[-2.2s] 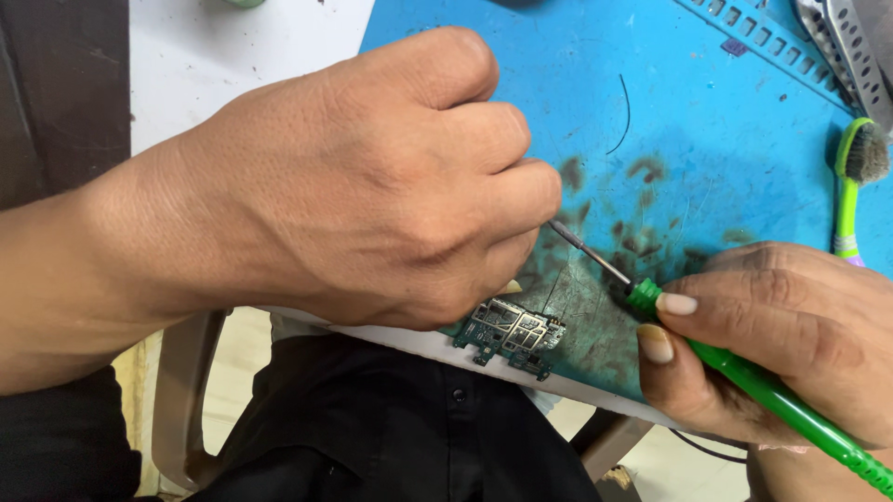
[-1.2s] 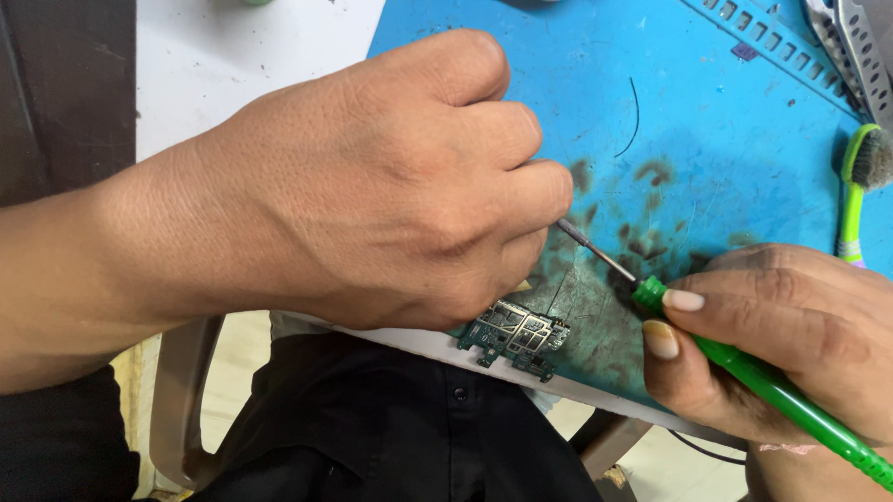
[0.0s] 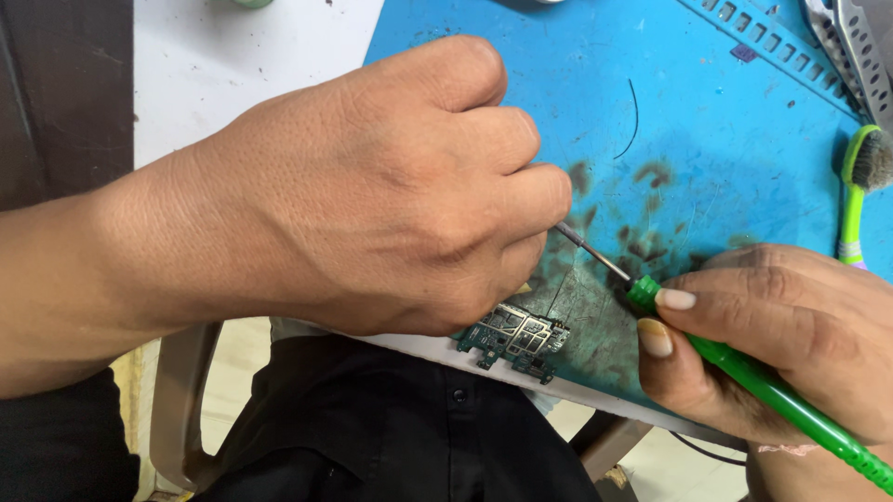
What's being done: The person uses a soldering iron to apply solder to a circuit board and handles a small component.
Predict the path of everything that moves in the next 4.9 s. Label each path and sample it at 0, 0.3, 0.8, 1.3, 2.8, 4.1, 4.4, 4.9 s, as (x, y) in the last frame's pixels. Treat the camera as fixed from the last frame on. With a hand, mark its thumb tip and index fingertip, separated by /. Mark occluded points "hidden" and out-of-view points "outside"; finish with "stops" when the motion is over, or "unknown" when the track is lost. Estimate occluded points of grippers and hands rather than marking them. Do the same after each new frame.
right hand: (637, 310)/(681, 289) (638, 309)/(685, 290) (639, 303)/(683, 287) (640, 298)/(684, 286) (643, 304)/(682, 286) (660, 310)/(698, 288) (646, 302)/(687, 288) (647, 307)/(685, 282)

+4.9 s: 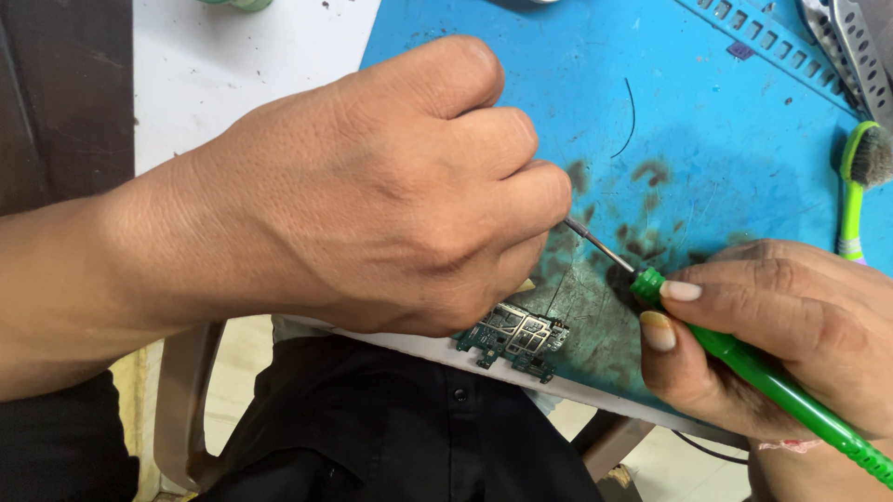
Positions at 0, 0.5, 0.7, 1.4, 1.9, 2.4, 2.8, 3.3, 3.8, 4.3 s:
left hand: (500, 206)/(414, 213) (506, 217)/(419, 219) (504, 218)/(418, 220) (496, 221)/(416, 226) (494, 218)/(414, 231) (497, 221)/(415, 229) (499, 224)/(417, 230) (497, 228)/(417, 230) (498, 209)/(417, 222) (500, 217)/(416, 225)

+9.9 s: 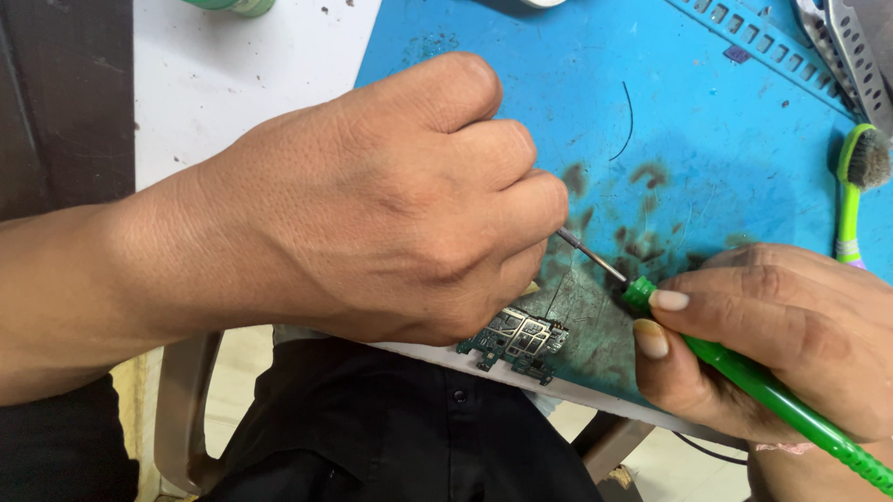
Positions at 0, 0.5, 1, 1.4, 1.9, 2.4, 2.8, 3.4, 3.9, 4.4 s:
left hand: (494, 216)/(415, 227) (503, 229)/(418, 231) (496, 233)/(417, 234) (504, 232)/(419, 234) (494, 228)/(414, 236) (497, 227)/(415, 233) (500, 231)/(419, 235) (503, 223)/(414, 235) (495, 213)/(413, 230) (495, 213)/(412, 234)

